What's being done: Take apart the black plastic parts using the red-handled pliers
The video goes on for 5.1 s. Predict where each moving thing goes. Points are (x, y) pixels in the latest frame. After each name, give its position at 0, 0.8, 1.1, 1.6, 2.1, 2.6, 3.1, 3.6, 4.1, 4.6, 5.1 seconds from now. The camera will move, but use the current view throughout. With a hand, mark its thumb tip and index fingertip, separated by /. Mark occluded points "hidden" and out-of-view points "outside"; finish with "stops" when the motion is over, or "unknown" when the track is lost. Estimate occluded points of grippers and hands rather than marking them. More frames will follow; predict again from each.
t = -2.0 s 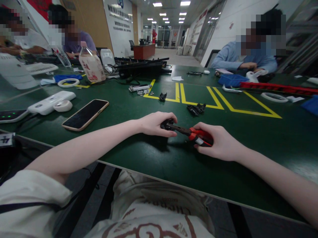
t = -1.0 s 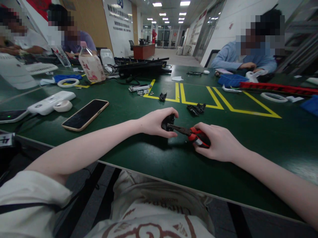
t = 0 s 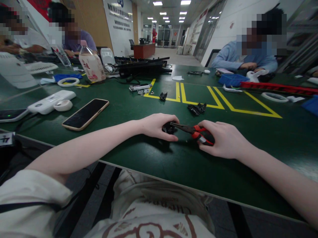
left hand: (177, 140)/(178, 126) (175, 146)/(181, 120) (176, 144)/(180, 122) (178, 146)/(179, 126) (179, 145)/(179, 126) (179, 143)/(178, 126) (179, 143)/(178, 127) (179, 142)/(177, 126) (179, 143)/(178, 127) (177, 145)/(178, 126) (177, 149)/(180, 124)
right hand: (199, 142)/(196, 130) (204, 132)/(200, 122) (202, 133)/(199, 125) (199, 132)/(198, 125) (196, 133)/(198, 127) (196, 133)/(198, 127) (196, 134)/(197, 127) (197, 133)/(197, 128) (195, 137)/(194, 130) (195, 140)/(194, 134) (195, 140)/(194, 134)

